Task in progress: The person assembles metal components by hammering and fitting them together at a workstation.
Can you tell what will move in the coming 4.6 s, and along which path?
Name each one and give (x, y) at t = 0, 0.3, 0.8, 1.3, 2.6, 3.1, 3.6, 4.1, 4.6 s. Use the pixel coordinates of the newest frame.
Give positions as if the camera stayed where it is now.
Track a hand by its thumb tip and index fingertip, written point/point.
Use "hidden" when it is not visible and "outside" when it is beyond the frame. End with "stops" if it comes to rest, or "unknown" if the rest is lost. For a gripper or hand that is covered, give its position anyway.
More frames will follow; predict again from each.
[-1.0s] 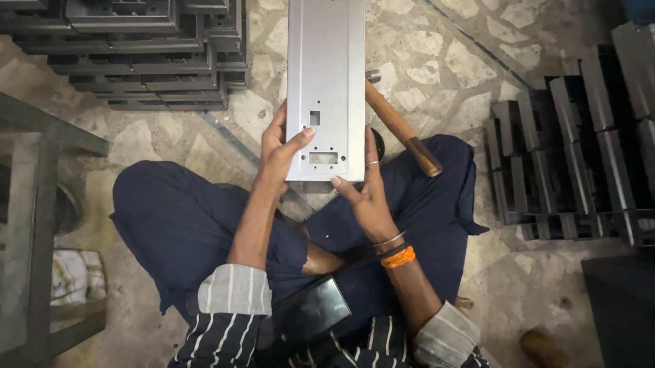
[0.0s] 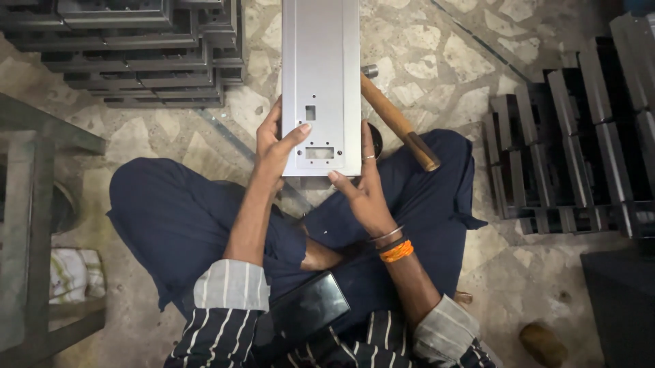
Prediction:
hammer with wooden handle: (394, 119) (394, 119) (394, 119) (380, 104) (407, 149) (367, 183) (366, 186) (355, 193) (424, 162)
right hand: (330, 175)/(365, 124) (331, 175)/(365, 122) (332, 173)/(364, 124) (377, 106)/(383, 96) (397, 183)/(405, 169) (362, 210)/(383, 204) (361, 210)/(377, 203) (350, 215)/(374, 216) (403, 202)/(401, 182)

